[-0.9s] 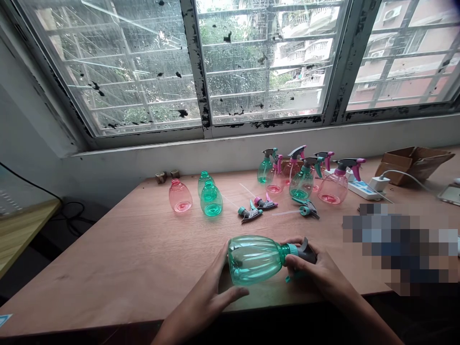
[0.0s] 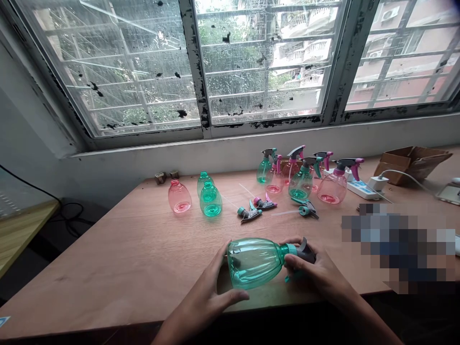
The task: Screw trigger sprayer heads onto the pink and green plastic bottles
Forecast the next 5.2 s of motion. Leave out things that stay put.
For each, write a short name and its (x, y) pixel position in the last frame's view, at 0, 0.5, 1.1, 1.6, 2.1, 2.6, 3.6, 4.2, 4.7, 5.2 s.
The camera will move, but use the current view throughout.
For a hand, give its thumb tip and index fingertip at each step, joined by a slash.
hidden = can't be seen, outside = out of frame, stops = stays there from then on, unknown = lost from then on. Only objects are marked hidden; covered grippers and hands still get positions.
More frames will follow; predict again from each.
left hand: (246, 294)/(233, 240) (246, 299)/(230, 236) (243, 288)/(228, 237) (242, 286)/(228, 236) (242, 283)/(227, 234) (242, 284)/(226, 233) (242, 282)/(229, 236) (242, 284)/(226, 232) (243, 286)/(225, 234) (242, 284)/(229, 235)

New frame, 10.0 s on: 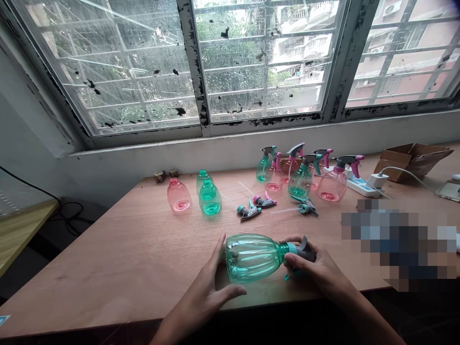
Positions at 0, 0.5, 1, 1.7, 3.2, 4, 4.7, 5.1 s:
left hand: (244, 288)/(227, 232) (245, 288)/(230, 234) (242, 282)/(229, 233) (242, 282)/(227, 231) (240, 280)/(229, 234) (243, 289)/(229, 233) stops

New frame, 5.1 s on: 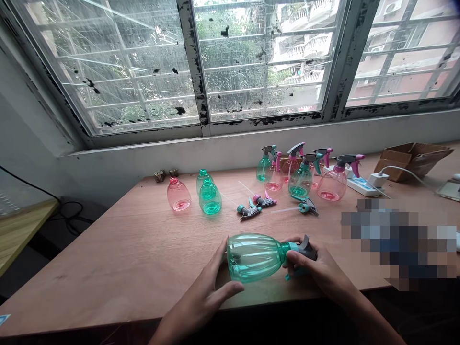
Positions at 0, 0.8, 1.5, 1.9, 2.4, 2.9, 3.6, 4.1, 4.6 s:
left hand: (241, 285)/(228, 235) (240, 281)/(229, 233) (241, 279)/(231, 232) (234, 270)/(227, 234) (239, 277)/(228, 233) (237, 271)/(230, 234) (240, 280)/(228, 233) stops
right hand: (286, 251)/(283, 248) (285, 253)/(281, 250) (284, 252)/(281, 250) (283, 256)/(284, 257) (284, 253)/(283, 255) (283, 254)/(285, 257) (284, 252)/(284, 253) stops

